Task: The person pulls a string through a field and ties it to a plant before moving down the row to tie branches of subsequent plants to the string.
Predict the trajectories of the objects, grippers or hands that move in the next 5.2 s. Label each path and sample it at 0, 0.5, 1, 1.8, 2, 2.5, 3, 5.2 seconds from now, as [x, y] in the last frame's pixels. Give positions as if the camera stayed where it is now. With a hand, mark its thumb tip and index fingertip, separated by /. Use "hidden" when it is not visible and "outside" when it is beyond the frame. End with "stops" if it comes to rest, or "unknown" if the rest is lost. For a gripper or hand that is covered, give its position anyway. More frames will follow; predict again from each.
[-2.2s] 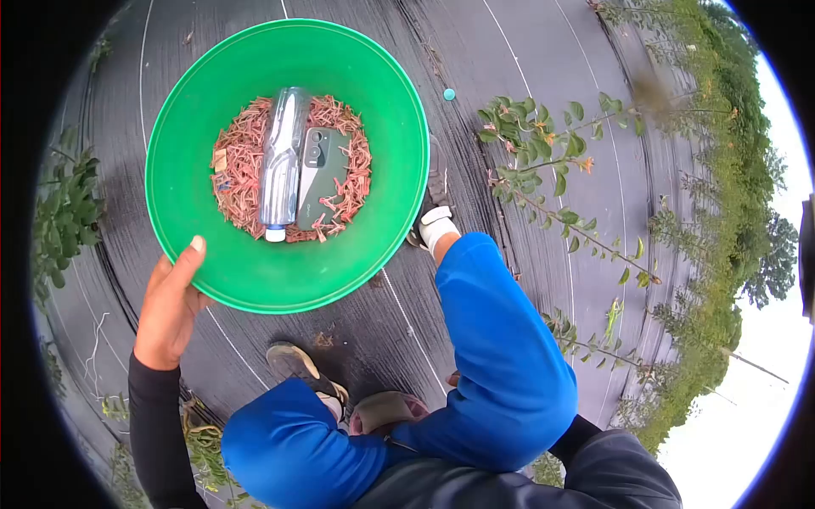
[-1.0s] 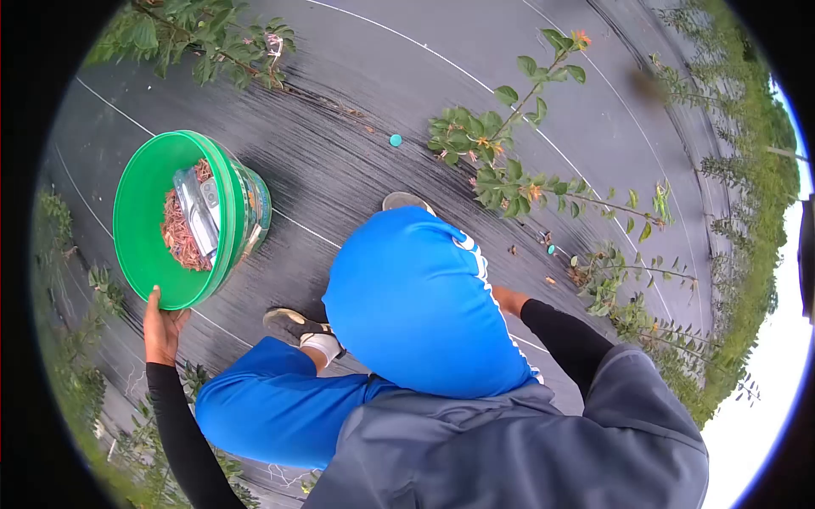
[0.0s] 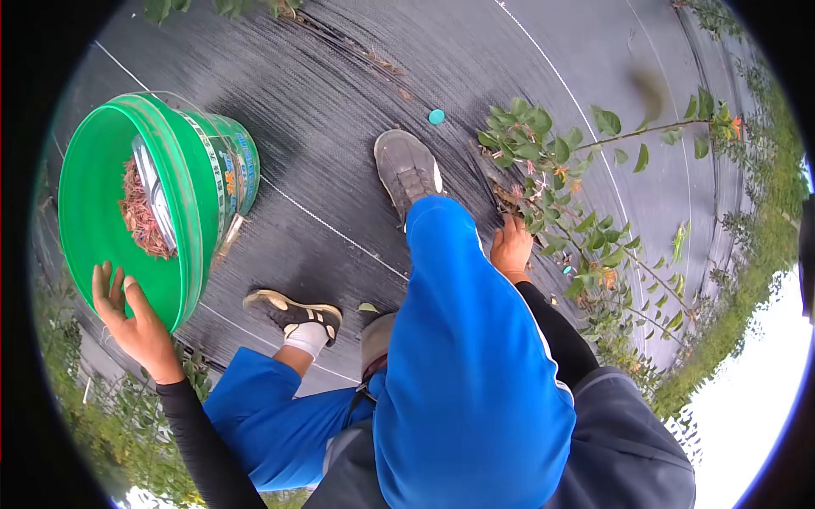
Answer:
left hand: [125, 281]/[99, 266] [122, 280]/[99, 263] [124, 278]/[104, 259] [127, 282]/[110, 262] [127, 281]/[110, 261] [127, 279]/[111, 261] stops
right hand: [499, 231]/[508, 215] [486, 228]/[519, 205] [504, 202]/[518, 183] [523, 243]/[518, 243] [545, 251]/[538, 254] [576, 210]/[572, 208] [558, 187]/[536, 176] [539, 192]/[532, 180]

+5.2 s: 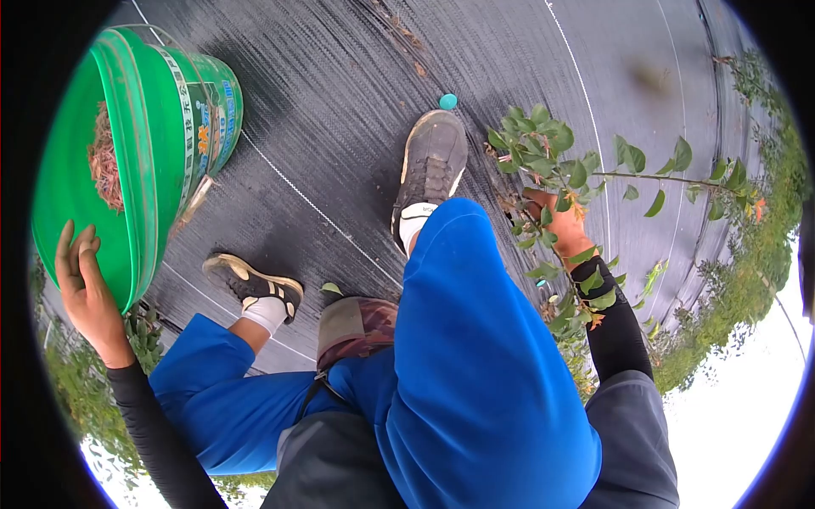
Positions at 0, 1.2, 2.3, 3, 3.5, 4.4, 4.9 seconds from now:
right hand: [536, 206]/[532, 192] [567, 204]/[554, 208] [542, 180]/[534, 180] [628, 285]/[615, 263] [764, 390]/[727, 396] [510, 174]/[495, 174] [482, 157]/[482, 166]

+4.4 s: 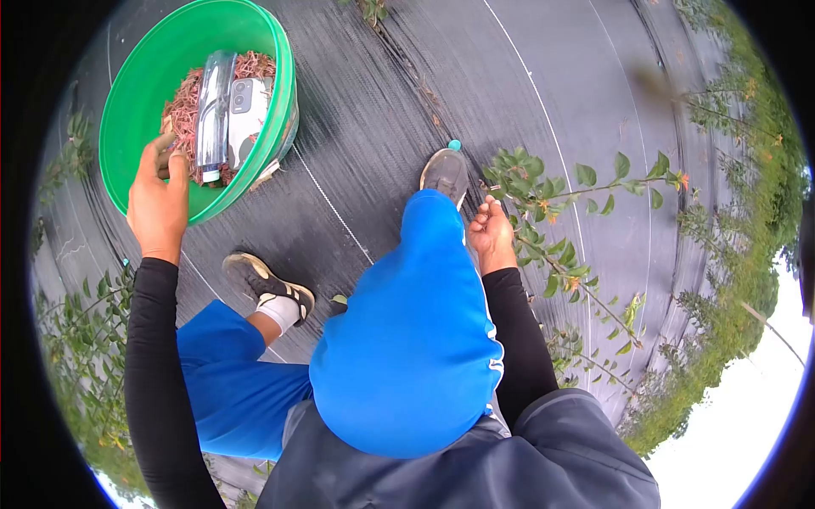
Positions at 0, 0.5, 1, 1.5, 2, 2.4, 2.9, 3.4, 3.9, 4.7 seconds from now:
left hand: [177, 154]/[168, 136] [173, 155]/[168, 140] [150, 173]/[148, 148] [155, 170]/[159, 141] stops
right hand: [498, 199]/[488, 198] [478, 186]/[478, 193] [184, 80]/[175, 67] [515, 102]/[510, 109] [523, 168]/[535, 154] [525, 165]/[539, 154] [522, 95]/[506, 91] [514, 160]/[521, 152] [511, 153]/[520, 151] [577, 218]/[574, 223]

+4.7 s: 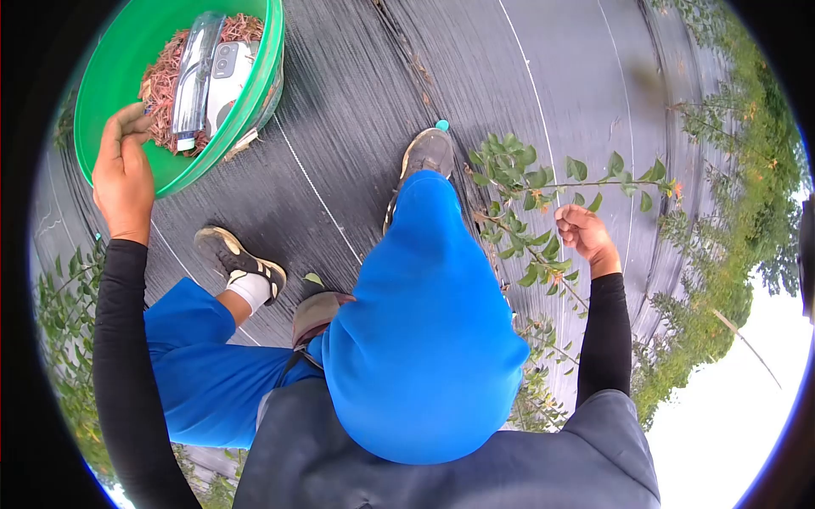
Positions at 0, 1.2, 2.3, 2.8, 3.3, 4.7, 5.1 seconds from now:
right hand: [564, 212]/[560, 217] [519, 190]/[527, 194] [513, 193]/[517, 184] [537, 207]/[542, 200] [612, 319]/[616, 291] [221, 390]/[205, 357] outside

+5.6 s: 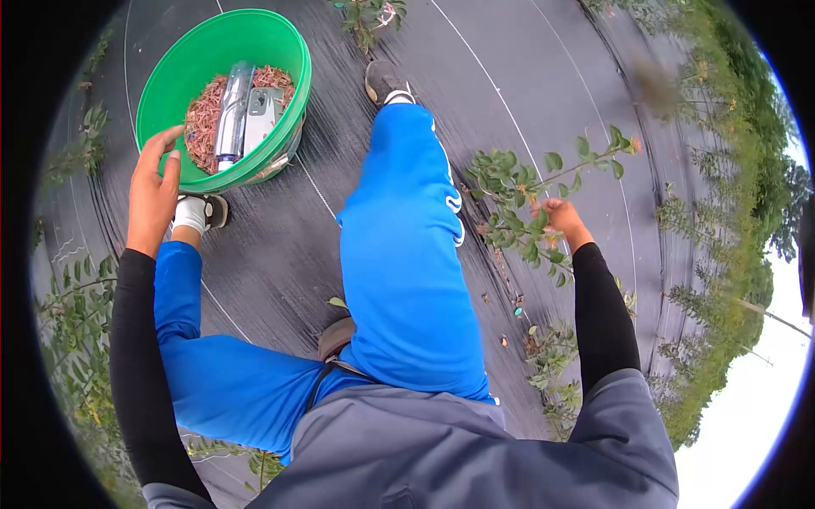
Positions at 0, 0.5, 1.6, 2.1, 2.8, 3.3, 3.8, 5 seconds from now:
white string: hidden hidden hidden [531, 140] [548, 142] [548, 142] [544, 212] hidden
left hand: [174, 152]/[178, 128] [190, 126]/[191, 106] [190, 126]/[189, 110] [181, 135]/[178, 125] [182, 134]/[180, 118] [180, 136]/[179, 120] [181, 133]/[180, 118] [194, 128]/[189, 113]
right hand: [539, 211]/[534, 210] [517, 193]/[512, 189] [513, 157]/[511, 149] [556, 115]/[560, 115] [582, 98]/[579, 88] [580, 177]/[574, 152] [582, 223]/[582, 221] [520, 278]/[527, 262]

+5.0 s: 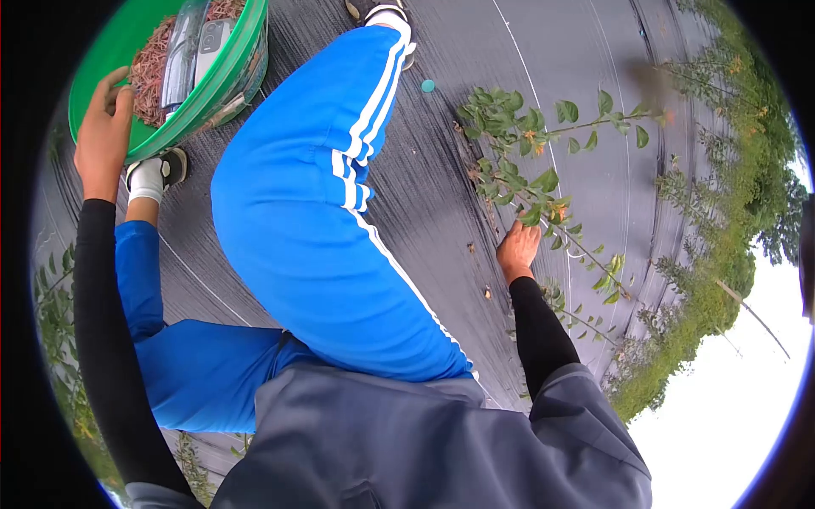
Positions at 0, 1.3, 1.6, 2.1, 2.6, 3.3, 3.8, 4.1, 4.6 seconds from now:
white string: hidden hidden hidden hidden hidden [565, 390] hidden [143, 472] [144, 365]
left hand: [126, 88]/[123, 71] [119, 95]/[120, 74] [114, 101]/[115, 79] [114, 100]/[116, 79] [111, 104]/[113, 84] [75, 192]/[60, 155] unknown
right hand: [512, 234]/[521, 218] [459, 195]/[463, 195] [461, 202]/[466, 205] [491, 156]/[495, 149] [528, 187]/[524, 178] [597, 342]/[595, 336] outside [321, 489]/[295, 482] [363, 500]/[367, 483]

